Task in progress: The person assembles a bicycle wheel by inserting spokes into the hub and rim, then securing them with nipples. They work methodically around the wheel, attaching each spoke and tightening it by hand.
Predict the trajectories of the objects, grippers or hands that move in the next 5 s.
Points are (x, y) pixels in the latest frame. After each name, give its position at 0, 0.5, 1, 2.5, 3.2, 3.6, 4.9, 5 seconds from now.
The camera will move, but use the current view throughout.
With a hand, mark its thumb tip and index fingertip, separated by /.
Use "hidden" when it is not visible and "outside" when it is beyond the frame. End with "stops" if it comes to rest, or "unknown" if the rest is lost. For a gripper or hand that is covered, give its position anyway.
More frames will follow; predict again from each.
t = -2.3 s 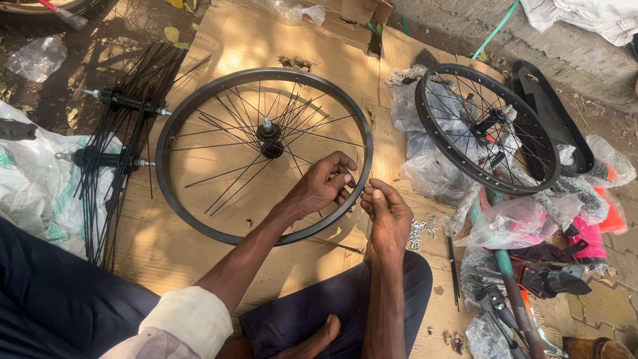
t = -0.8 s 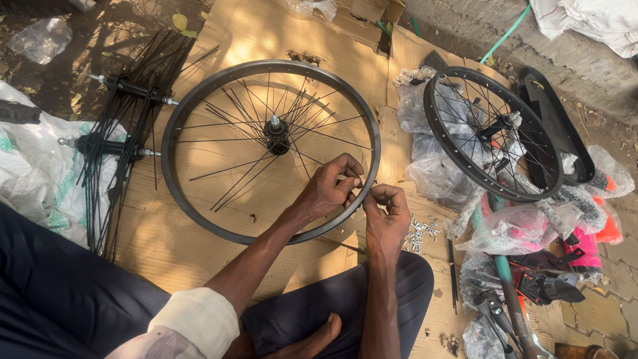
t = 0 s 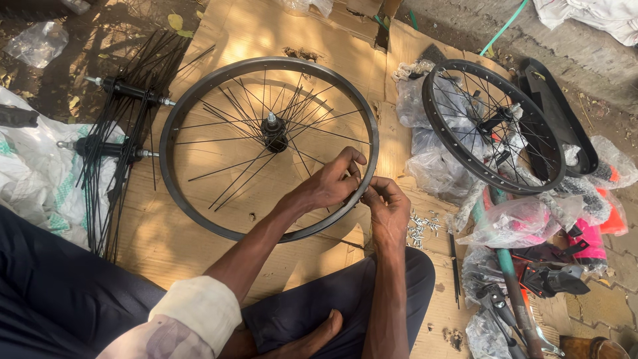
small handful of silver spoke nipples: hidden hidden hidden (422, 225) (419, 218) (439, 196) (370, 215) (378, 212)
left hand: (359, 176)/(361, 165) (360, 171)/(360, 157) (358, 174)/(359, 156) (361, 195)/(343, 191) (351, 182)/(352, 177) (344, 180)/(350, 178) (350, 180)/(353, 174) (349, 179)/(352, 173)
right hand: (361, 186)/(363, 182) (360, 186)/(360, 183) (360, 185)/(360, 182) (410, 225)/(433, 217) (411, 220)/(413, 214) (450, 202)/(445, 194) (356, 200)/(363, 199) (358, 198)/(366, 198)

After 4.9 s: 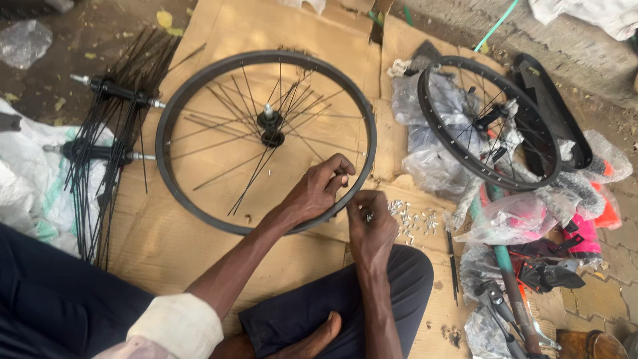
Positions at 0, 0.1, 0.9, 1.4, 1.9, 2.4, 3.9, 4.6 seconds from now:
small handful of silver spoke nipples: (368, 214) (376, 211) (370, 212) hidden hidden hidden (356, 211) (348, 212)
left hand: (347, 179)/(350, 173) (346, 178)/(349, 172) (345, 181)/(348, 173) (346, 178)/(346, 171) (351, 177)/(360, 159) (351, 178)/(359, 156) (290, 152)/(291, 148) (266, 171)/(275, 160)
right hand: (353, 199)/(360, 198) (355, 197)/(363, 197) (352, 200)/(364, 204) (350, 195)/(357, 192) (351, 186)/(354, 181) (348, 188)/(351, 185) (364, 185)/(358, 187) (354, 184)/(345, 190)

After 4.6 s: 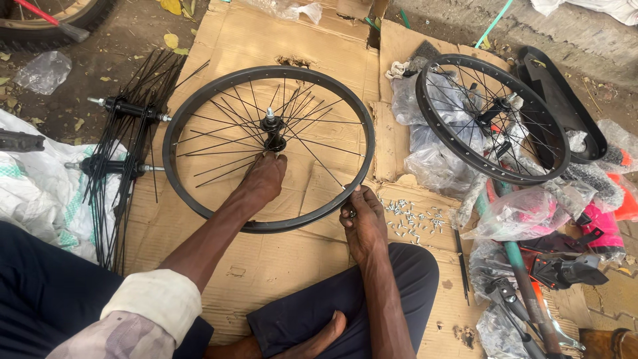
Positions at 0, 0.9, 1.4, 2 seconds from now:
partly laced black bicycle wheel: (269, 148) (274, 145) (281, 146) (287, 143)
small handful of silver spoke nipples: (352, 213) (338, 211) (349, 208) (352, 204)
left hand: (272, 177)/(280, 166) (333, 182)/(336, 178) (278, 183)/(269, 143) (298, 173)/(277, 158)

